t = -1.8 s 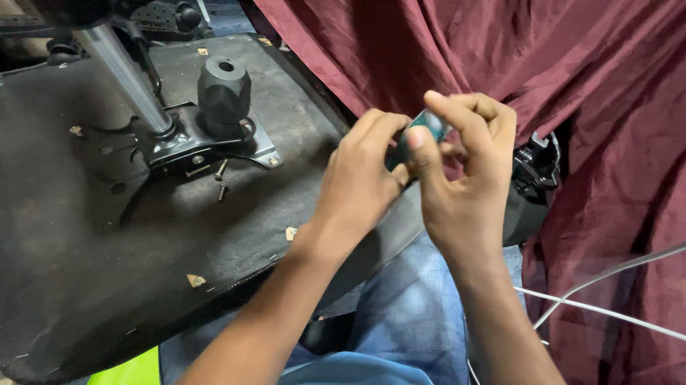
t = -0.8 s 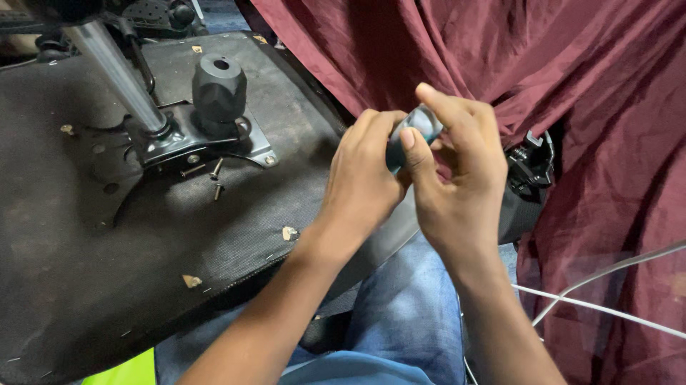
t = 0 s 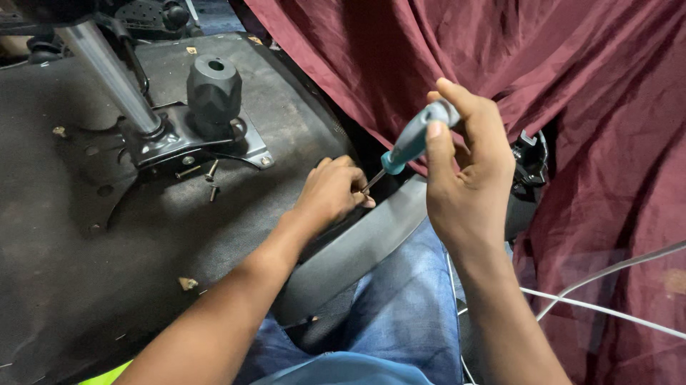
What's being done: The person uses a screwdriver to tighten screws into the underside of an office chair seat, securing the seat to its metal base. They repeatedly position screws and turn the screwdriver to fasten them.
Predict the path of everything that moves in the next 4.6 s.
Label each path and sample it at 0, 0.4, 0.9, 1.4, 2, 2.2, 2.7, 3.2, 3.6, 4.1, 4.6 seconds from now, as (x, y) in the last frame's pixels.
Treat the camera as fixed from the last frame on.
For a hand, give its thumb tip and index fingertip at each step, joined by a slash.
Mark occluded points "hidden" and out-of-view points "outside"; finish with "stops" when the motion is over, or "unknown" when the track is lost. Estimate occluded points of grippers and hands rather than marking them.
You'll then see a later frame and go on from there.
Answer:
teal and grey screwdriver: (405, 148) (406, 147) (398, 152) (402, 148) (396, 146) (388, 141) (392, 139) (395, 143) (392, 139) (398, 128) (393, 131)
left hand: (370, 201)/(362, 195) (364, 200)/(367, 189) (366, 201)/(362, 191) (365, 201)/(362, 194) (368, 196)/(368, 186) (366, 186)/(369, 167) (383, 150)/(399, 109) (412, 156)/(400, 94) (406, 157)/(391, 98) (401, 138)/(400, 85) (392, 147)/(399, 101)
right hand: (427, 117)/(432, 86) (431, 125)/(438, 87) (407, 124)/(424, 93) (424, 123)/(428, 97) (410, 112)/(421, 78) (401, 114)/(412, 76) (405, 112)/(418, 81) (403, 119)/(412, 77) (408, 120)/(415, 79) (429, 127)/(419, 77) (412, 137)/(413, 76)

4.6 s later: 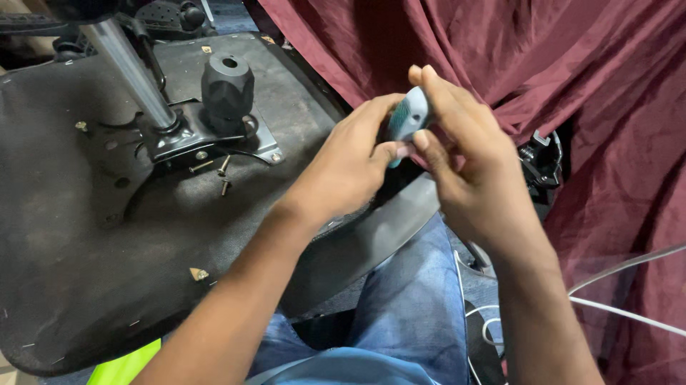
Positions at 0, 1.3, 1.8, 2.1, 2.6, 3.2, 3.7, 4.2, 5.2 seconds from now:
teal and grey screwdriver: (403, 128) (407, 136) (400, 132) (407, 142) (403, 145) (407, 133) (405, 135) (408, 136) (411, 135)
left hand: (402, 145)/(409, 98) (397, 168)/(413, 118) (408, 161)/(411, 106) (414, 164)/(422, 101) (414, 161)/(413, 107) (410, 150)/(415, 96) (367, 193)/(373, 176) (374, 193)/(377, 178) (378, 194)/(378, 182)
right hand: (423, 134)/(425, 72) (392, 144)/(417, 93) (398, 141)/(428, 97) (409, 137)/(431, 94) (404, 136)/(425, 89) (413, 138)/(428, 90) (421, 123)/(435, 79) (423, 109)/(446, 71) (421, 115)/(453, 74)

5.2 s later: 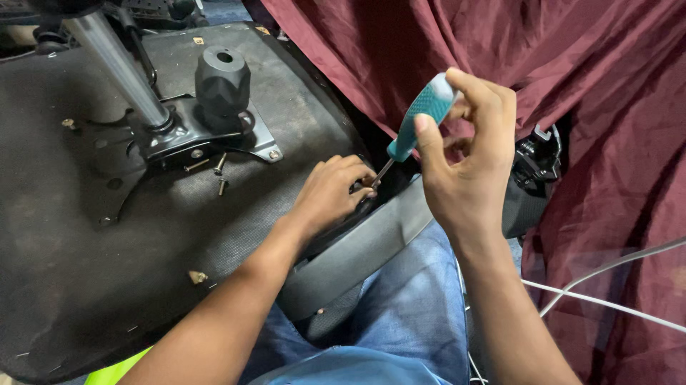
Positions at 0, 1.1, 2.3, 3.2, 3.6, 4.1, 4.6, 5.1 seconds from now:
teal and grey screwdriver: (408, 135) (412, 123) (402, 122) (416, 123) (409, 119) (406, 123) (425, 122) (440, 114)
left hand: (374, 194)/(374, 182) (418, 143)/(414, 89) (415, 138)/(408, 79) (416, 139)/(418, 86) (404, 149)/(414, 86) (421, 146)/(417, 91) (427, 147)/(424, 75) (435, 154)/(430, 83)
right hand: (419, 114)/(452, 73) (420, 122)/(453, 76) (406, 124)/(429, 74) (421, 132)/(454, 78) (412, 131)/(446, 87) (419, 120)/(428, 79) (442, 115)/(449, 72) (431, 115)/(447, 77)

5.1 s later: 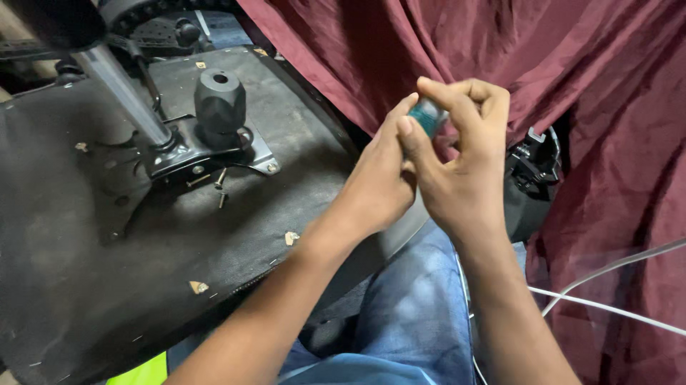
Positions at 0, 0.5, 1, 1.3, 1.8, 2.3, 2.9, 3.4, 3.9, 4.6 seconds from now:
teal and grey screwdriver: (422, 122) (412, 130) (413, 135) (382, 150) (374, 164) (365, 169) (455, 158) (424, 174) stops
left hand: (422, 160)/(412, 93) (420, 153)/(412, 91) (413, 162)/(411, 102) (410, 158)/(394, 113) (388, 178)/(367, 152) (375, 180)/(370, 148) (372, 198)/(368, 193) (373, 206)/(377, 187) (366, 201)/(375, 183) (367, 201)/(374, 188)
right hand: (413, 123)/(425, 87) (422, 114)/(429, 84) (423, 118)/(430, 77) (384, 143)/(384, 96) (364, 173)/(371, 133) (365, 176)/(366, 137) (538, 112)/(540, 82) (490, 138)/(479, 118) (483, 136)/(475, 118) (483, 136)/(475, 118)

